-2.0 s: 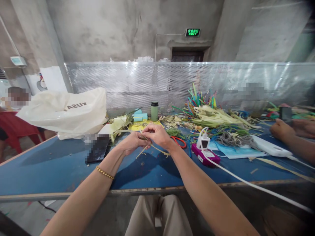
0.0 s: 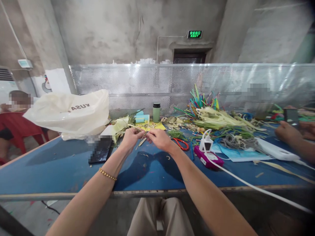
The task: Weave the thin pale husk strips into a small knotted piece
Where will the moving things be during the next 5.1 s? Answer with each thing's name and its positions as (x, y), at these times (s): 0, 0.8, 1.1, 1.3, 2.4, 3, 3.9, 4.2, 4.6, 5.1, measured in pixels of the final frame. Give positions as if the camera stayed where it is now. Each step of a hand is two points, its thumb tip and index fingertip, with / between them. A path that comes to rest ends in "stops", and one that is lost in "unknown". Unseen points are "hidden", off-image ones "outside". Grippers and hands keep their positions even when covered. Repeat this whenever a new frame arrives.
small knotted piece of pale husk strips: (144, 134) (144, 131) (144, 131) (144, 132) (144, 130) (149, 133) (150, 137) stops
left hand: (149, 132)/(146, 133) (146, 130)/(143, 133) (146, 131)/(142, 134) (146, 131)/(143, 133) (145, 130)/(143, 129) (151, 135)/(151, 133) (153, 142)/(151, 143) (154, 144)/(151, 145) (153, 142)/(150, 144) (152, 139)/(150, 139)
right hand: (148, 134)/(150, 140) (147, 133)/(149, 136) (147, 133)/(149, 137) (146, 132)/(148, 136) (143, 135)/(146, 140) (151, 126)/(154, 132) (150, 130)/(150, 134) (149, 136)/(148, 136) (150, 134)/(150, 135) (151, 127)/(151, 130)

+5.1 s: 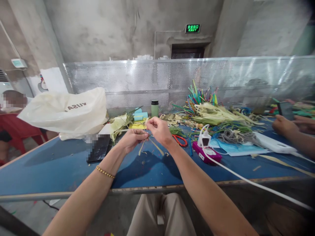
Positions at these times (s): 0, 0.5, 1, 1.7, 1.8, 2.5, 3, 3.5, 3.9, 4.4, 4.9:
small knotted piece of pale husk strips: (147, 133) (143, 131) (142, 128) (144, 127) (144, 127) (146, 127) (146, 134) (146, 133) (146, 133) (146, 133) (140, 130)
left hand: (150, 136)/(148, 136) (144, 130)/(143, 130) (143, 128)/(141, 127) (145, 127)/(144, 129) (145, 127)/(144, 129) (146, 127)/(146, 129) (152, 136)/(148, 139) (151, 138)/(148, 139) (152, 140)/(149, 141) (152, 138)/(149, 139) (142, 127)/(139, 128)
right hand: (148, 124)/(149, 127) (145, 131)/(147, 133) (145, 129)/(145, 131) (145, 124)/(146, 127) (146, 124)/(147, 126) (146, 124)/(149, 127) (146, 130)/(146, 131) (146, 130)/(147, 131) (147, 130)/(147, 132) (147, 127)/(147, 129) (139, 132)/(140, 136)

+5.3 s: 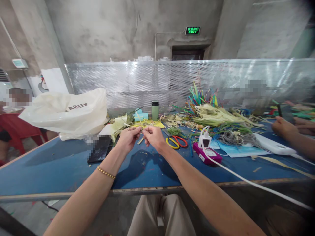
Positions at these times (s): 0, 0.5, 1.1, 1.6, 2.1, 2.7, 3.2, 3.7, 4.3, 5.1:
small knotted piece of pale husk strips: (141, 130) (142, 129) (145, 129) (147, 130) (147, 129) (147, 132) stops
left hand: (143, 128)/(141, 130) (142, 129)/(140, 130) (145, 129)/(142, 132) (147, 131)/(146, 132) (147, 131)/(145, 132) (150, 134)/(147, 137) (150, 136)/(148, 136) (150, 137)/(147, 137) (152, 138)/(150, 139) (151, 135)/(148, 137)
right hand: (143, 132)/(144, 134) (143, 131)/(146, 134) (146, 126)/(149, 131) (147, 127)/(149, 131) (147, 127)/(149, 131) (148, 126)/(149, 131) (148, 128)/(152, 133) (148, 127)/(152, 133) (147, 127)/(148, 131) (148, 127)/(149, 128)

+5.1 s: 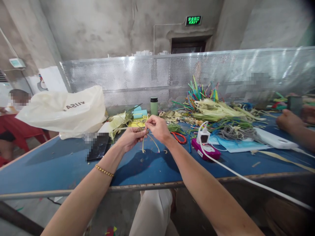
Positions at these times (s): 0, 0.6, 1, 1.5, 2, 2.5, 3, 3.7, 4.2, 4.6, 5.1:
small knotted piece of pale husk strips: (147, 130) (146, 131) (141, 126) (142, 127) (142, 126) (142, 128) (143, 127) (145, 126) (145, 127) (146, 127) (143, 128)
left hand: (148, 132)/(146, 135) (149, 133)/(146, 135) (140, 126)/(139, 126) (144, 128)/(142, 127) (143, 127)/(143, 129) (141, 129)/(142, 130) (143, 127)/(142, 126) (143, 129)/(141, 128) (144, 128)/(146, 132) (139, 127)/(143, 123) (143, 127)/(144, 130)

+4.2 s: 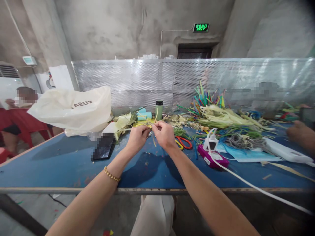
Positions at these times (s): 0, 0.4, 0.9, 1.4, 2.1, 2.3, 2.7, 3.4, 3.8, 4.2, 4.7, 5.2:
left hand: (150, 131)/(152, 135) (145, 129)/(150, 125) (150, 130)/(150, 132) (150, 129)/(148, 133) (150, 127)/(147, 132) (150, 126)/(147, 131) (148, 125)/(146, 131) (151, 127)/(150, 133) (151, 127)/(148, 134) (150, 127)/(148, 134) (148, 126)/(147, 130) (155, 134)/(151, 142)

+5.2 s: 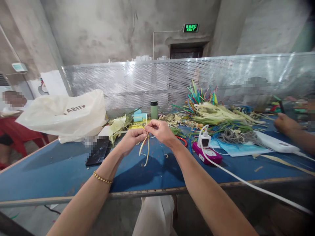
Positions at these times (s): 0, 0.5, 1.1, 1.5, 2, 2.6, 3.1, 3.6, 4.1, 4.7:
small knotted piece of pale husk strips: (147, 134) (141, 128) (142, 128) (141, 128) (145, 129) (147, 135) (146, 135) (143, 129) (143, 129) (150, 134)
left hand: (149, 135)/(146, 143) (141, 126)/(141, 129) (142, 127)/(142, 130) (142, 127)/(140, 132) (145, 129)/(144, 134) (149, 136)/(147, 141) (147, 135)/(147, 140) (141, 126)/(142, 129) (144, 128)/(144, 129) (150, 138)/(151, 138)
right hand: (145, 128)/(147, 131) (149, 121)/(152, 128) (144, 127)/(145, 130) (144, 128)/(145, 131) (147, 122)/(147, 125) (145, 130)/(146, 132) (143, 128)/(144, 131) (155, 118)/(154, 123) (145, 129)/(145, 132) (148, 124)/(151, 130)

